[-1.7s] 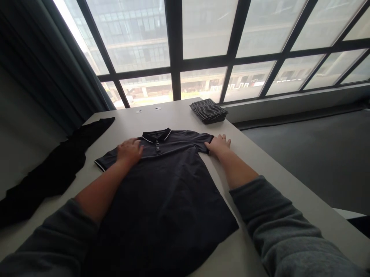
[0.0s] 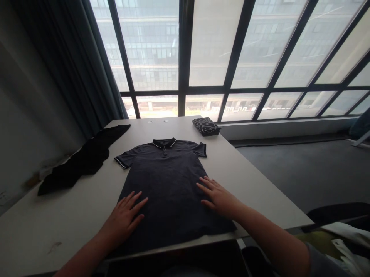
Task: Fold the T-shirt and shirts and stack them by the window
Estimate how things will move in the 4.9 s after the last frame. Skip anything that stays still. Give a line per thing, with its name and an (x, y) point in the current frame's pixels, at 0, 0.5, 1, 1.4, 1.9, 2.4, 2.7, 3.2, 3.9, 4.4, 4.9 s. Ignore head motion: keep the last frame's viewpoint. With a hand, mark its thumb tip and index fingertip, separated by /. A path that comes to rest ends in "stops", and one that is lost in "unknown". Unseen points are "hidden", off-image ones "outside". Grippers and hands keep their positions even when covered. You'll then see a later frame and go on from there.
dark navy polo shirt: (168, 191) (168, 191) (168, 191) (174, 194) (170, 192) (172, 192) (170, 187) (171, 189) (173, 188) stops
left hand: (141, 215)/(146, 201) (154, 198)/(157, 190) (190, 148)/(189, 145) (193, 146)/(190, 142) (200, 160)/(198, 156) (204, 170)/(202, 163) (203, 187)/(207, 176) (186, 146)/(186, 143) (191, 147)/(189, 143) (194, 146)/(190, 142) (189, 146)/(185, 144)
right hand: (203, 203)/(197, 187) (198, 194)/(194, 183) (202, 155)/(202, 153) (204, 154)/(207, 153) (205, 149)/(206, 148) (194, 151)/(187, 149) (193, 155)/(186, 153) (201, 157)/(197, 155) (198, 153)/(196, 154) (203, 154)/(203, 157) (194, 157)/(195, 161)

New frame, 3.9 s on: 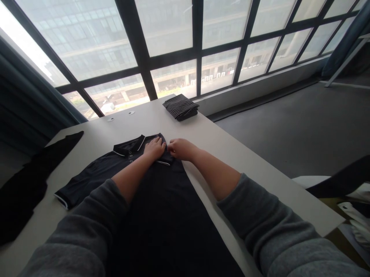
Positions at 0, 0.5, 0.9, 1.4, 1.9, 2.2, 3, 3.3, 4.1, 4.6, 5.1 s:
dark navy polo shirt: (153, 204) (155, 204) (153, 204) (148, 207) (143, 218) (137, 223) (137, 216) (142, 220) stops
left hand: (164, 142)/(162, 138) (169, 140)/(163, 135) (161, 143)/(157, 140) (65, 191)/(55, 196) (70, 175)/(65, 175) (78, 166)/(73, 158) (102, 180)/(103, 172) (94, 202)/(92, 188) outside outside/(77, 261) (96, 217)/(90, 204)
right hand: (172, 152)/(170, 153) (179, 151)/(180, 154) (168, 159)/(170, 164) (138, 184)/(142, 179) (76, 208)/(83, 188) (69, 212)/(86, 193) (92, 190)/(97, 183) (104, 180)/(108, 167) (94, 237)/(94, 213) (87, 260)/(86, 230) (153, 193)/(156, 173)

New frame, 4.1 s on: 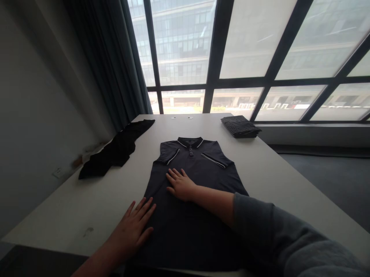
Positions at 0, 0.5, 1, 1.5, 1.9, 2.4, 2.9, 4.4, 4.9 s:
left hand: (150, 227)/(157, 206) (150, 213)/(154, 196) (164, 178)/(159, 168) (171, 192)/(169, 178) (162, 222)/(163, 202) (166, 216)/(163, 197) (160, 214)/(156, 195) (129, 250)/(131, 246) (140, 249)/(147, 243)
right hand: (166, 188)/(165, 174) (167, 197)/(164, 181) (208, 181)/(210, 169) (219, 205)/(217, 184) (222, 243)/(214, 212) (219, 247)/(213, 214) (222, 240)/(218, 211) (158, 154)/(160, 150) unknown

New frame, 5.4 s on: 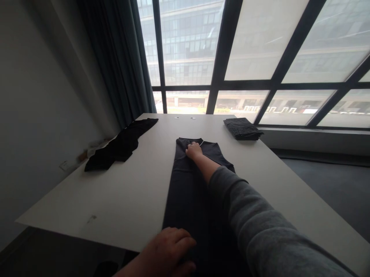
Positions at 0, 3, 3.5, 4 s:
dark navy polo shirt: (197, 196) (192, 186) (189, 188) (190, 182)
left hand: (186, 259)/(194, 243) (189, 241)/(186, 245) (183, 252)/(190, 249) (175, 252)/(185, 247)
right hand: (186, 149)/(188, 147) (191, 144)/(195, 140) (190, 166)/(187, 159) (200, 260)/(188, 237)

